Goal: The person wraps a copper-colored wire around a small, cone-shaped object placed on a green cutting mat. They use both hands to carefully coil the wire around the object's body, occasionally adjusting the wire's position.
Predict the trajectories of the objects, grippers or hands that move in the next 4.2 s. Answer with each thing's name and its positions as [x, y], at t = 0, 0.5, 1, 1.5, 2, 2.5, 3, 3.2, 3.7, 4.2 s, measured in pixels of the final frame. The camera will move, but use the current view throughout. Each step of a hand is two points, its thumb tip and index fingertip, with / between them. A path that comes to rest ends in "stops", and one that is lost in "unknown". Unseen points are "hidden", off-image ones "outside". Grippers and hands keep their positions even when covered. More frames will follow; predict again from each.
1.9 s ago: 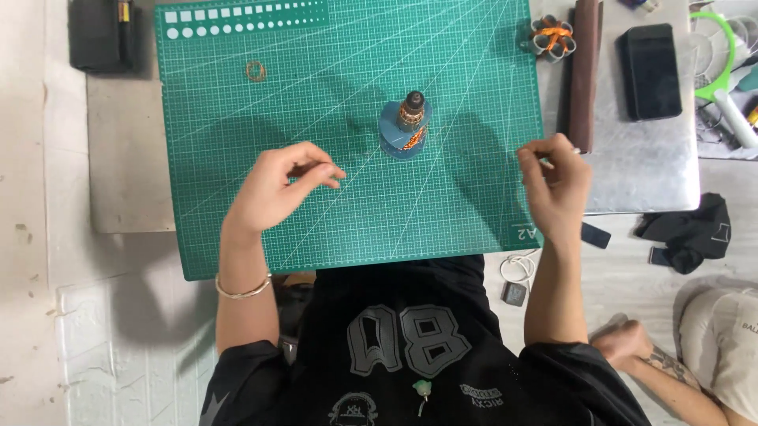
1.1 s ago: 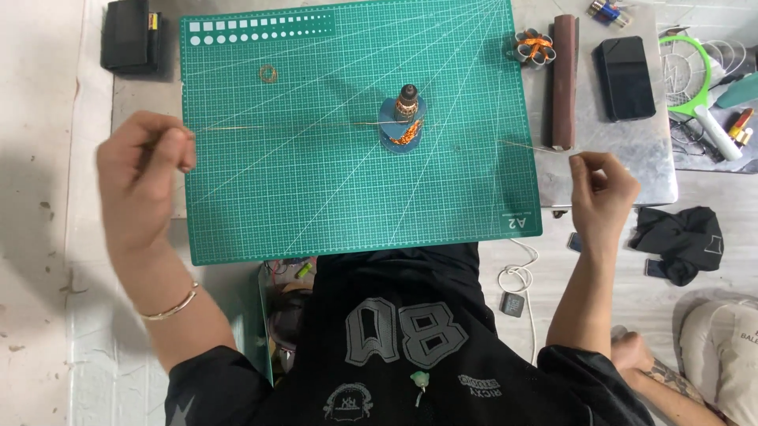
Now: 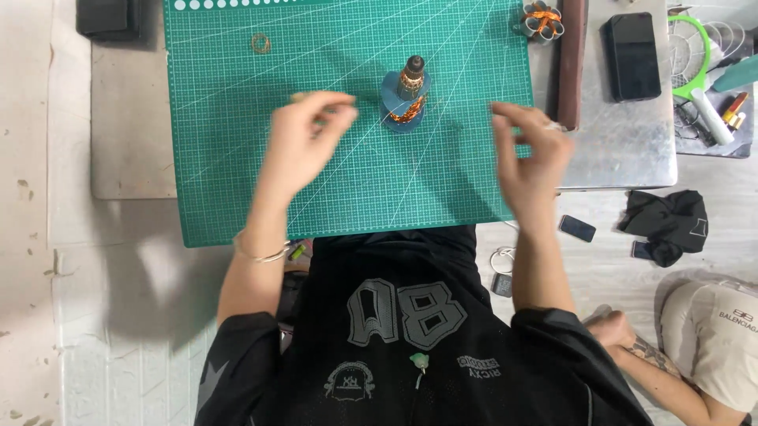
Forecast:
blue spool of copper wire with cone-shaped mandrel: [406, 96] [406, 96] [406, 96] [406, 96] [406, 96] [406, 96] [406, 96] [406, 96] [384, 111] [364, 144]
thin copper wire strand: [409, 102] [411, 110] [416, 107] [411, 107] [405, 107] [402, 110] [400, 110] [400, 108] [388, 122] [440, 180]
left hand: [350, 111]/[352, 103] [393, 116]/[402, 122] [423, 80]/[414, 102] [487, 92]/[481, 104] [529, 131]/[532, 151] [553, 181]/[558, 194] [579, 196]/[593, 205] [584, 204]/[597, 213] [597, 197]/[617, 217] [568, 199]/[586, 214]
right hand: [498, 115]/[494, 104] [434, 113]/[432, 118] [406, 124]/[408, 128] [391, 138]/[393, 145] [346, 127]/[347, 128] [317, 125]/[321, 138] [283, 116]/[285, 134] [271, 112]/[271, 129] [243, 132]/[249, 149] [247, 136]/[258, 150]

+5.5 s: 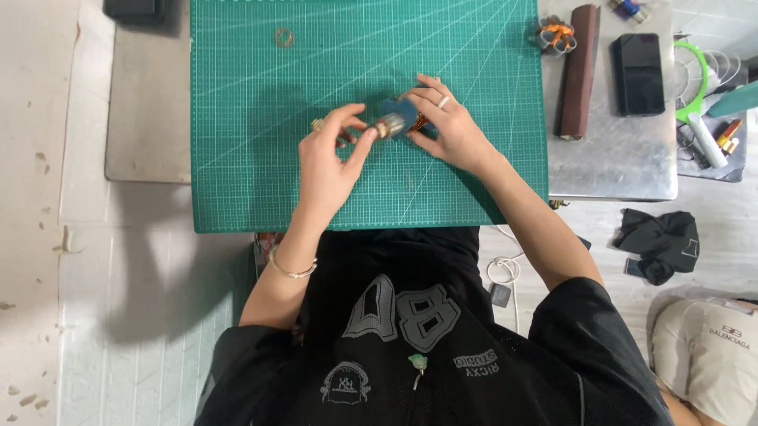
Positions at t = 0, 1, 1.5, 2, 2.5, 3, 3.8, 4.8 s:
blue spool of copper wire with cone-shaped mandrel: [403, 117] [436, 83] [436, 83] [436, 83] [439, 82] [413, 25] [413, 16] [418, 7]
thin copper wire strand: [397, 138] [442, 89] [438, 92] [436, 94] hidden hidden [416, 30] [417, 24]
left hand: [373, 130]/[365, 108] [373, 106]/[367, 119] [357, 112]/[353, 114] [322, 156]/[319, 139] [452, 104]/[435, 57] [425, 22]/[408, 5] [407, 25]/[399, 21] [372, 42]/[375, 54]
right hand: [406, 132]/[404, 98] [456, 130]/[461, 105] [512, 75]/[510, 78] [480, 75]/[482, 21] [448, 112]/[442, 68] [403, 52]/[409, 43] [418, 37]/[419, 36] [466, 15]/[463, 32]

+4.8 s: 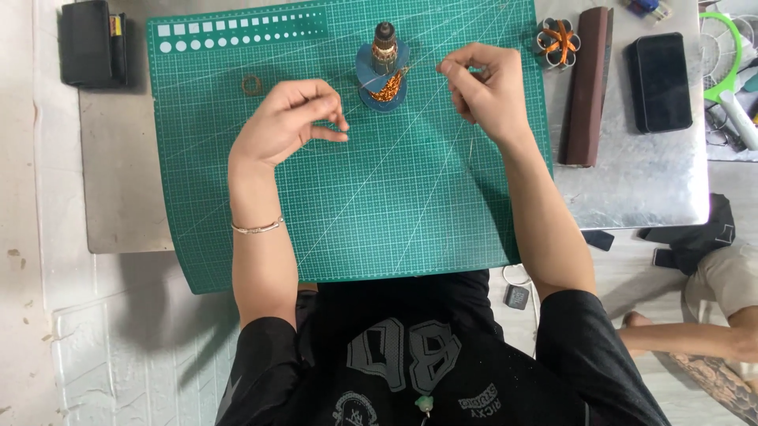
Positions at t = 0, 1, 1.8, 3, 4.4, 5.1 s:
thin copper wire strand: [386, 77] [381, 75] [386, 72] [385, 74] [386, 78] [406, 79]
left hand: [337, 103]/[341, 116] [340, 73]/[337, 52] [380, 69]/[377, 75] [372, 72]/[370, 77] [370, 78]/[380, 90] [420, 60]/[421, 83]
right hand: [443, 61]/[441, 78] [407, 81]/[403, 68] [395, 74]/[388, 76] [397, 74]/[399, 78] [405, 83]/[401, 82] [389, 104]/[404, 114]

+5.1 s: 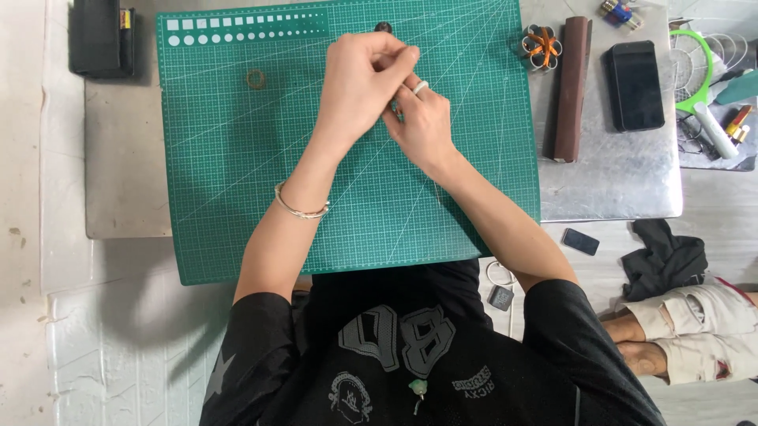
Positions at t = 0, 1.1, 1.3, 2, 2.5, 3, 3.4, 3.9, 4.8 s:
thin copper wire strand: [405, 71] [384, 69] stops
left hand: [419, 49]/[419, 71] [492, 100]/[515, 108] [505, 102]/[526, 117] [360, 69]/[356, 67] [381, 72]/[376, 79] [379, 70]/[373, 75] [361, 73]/[359, 83] [310, 77]/[311, 87] [172, 111]/[178, 119]
right hand: [388, 97]/[401, 106] [328, 97]/[327, 90] [320, 94]/[319, 89] [397, 67]/[393, 57] [389, 71]/[387, 74] [387, 69]/[386, 73] [403, 68]/[404, 76] [465, 67]/[461, 78] [563, 69]/[555, 75]

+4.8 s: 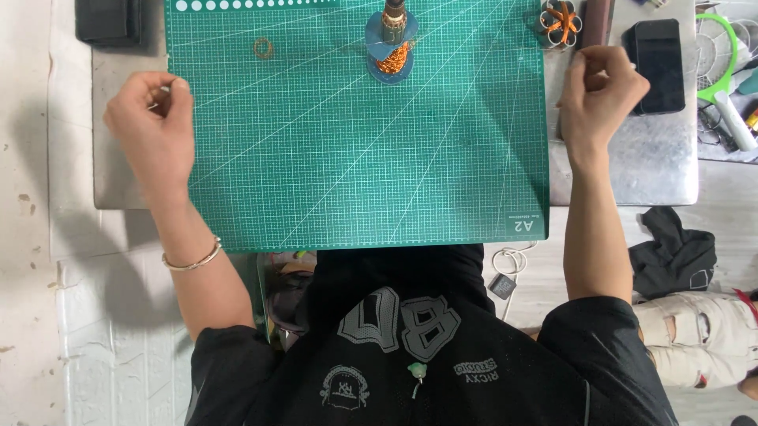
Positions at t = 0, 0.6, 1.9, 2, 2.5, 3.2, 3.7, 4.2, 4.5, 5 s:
thin copper wire strand: [392, 46] [393, 49] [387, 66] [387, 66] [393, 43] stops
left hand: [178, 81]/[184, 89] [114, 143]/[119, 148] [143, 85]/[154, 99] [248, 40]/[251, 60] [391, 48]/[391, 39] [388, 38]/[390, 40] [386, 43]/[387, 52] [374, 44]/[374, 63] [341, 43]/[338, 66] [301, 30]/[299, 50]
right hand: [582, 52]/[573, 59] [643, 93]/[629, 100] [638, 74]/[627, 65] [551, 47]/[538, 49] [400, 46]/[394, 39] [396, 52]/[390, 42] [397, 45]/[394, 45] [413, 46]/[415, 55] [444, 41]/[444, 55] [484, 23]/[483, 40]

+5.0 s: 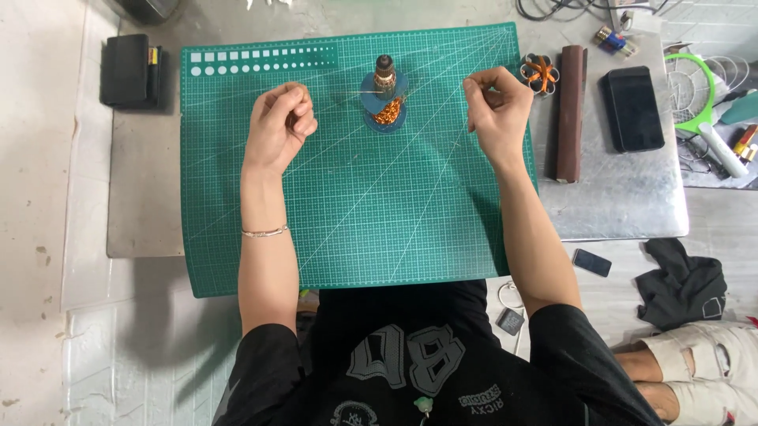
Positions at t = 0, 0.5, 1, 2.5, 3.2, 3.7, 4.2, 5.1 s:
thin copper wire strand: [385, 99] [380, 99] [386, 107] [386, 139] [403, 131] [395, 131] [398, 129] [393, 98]
left hand: [305, 91]/[303, 107] [292, 89]/[308, 104] [344, 112]/[355, 127] [383, 119]/[387, 130] [395, 134]/[403, 135] [396, 135]/[410, 137] [397, 140]/[408, 137] [387, 107]/[385, 107]
right hand: [468, 79]/[469, 94] [449, 101]/[453, 78] [428, 114]/[423, 109] [389, 157]/[387, 155] [421, 126]/[414, 118] [402, 135]/[396, 128] [399, 128]/[396, 128] [398, 92]/[394, 90]

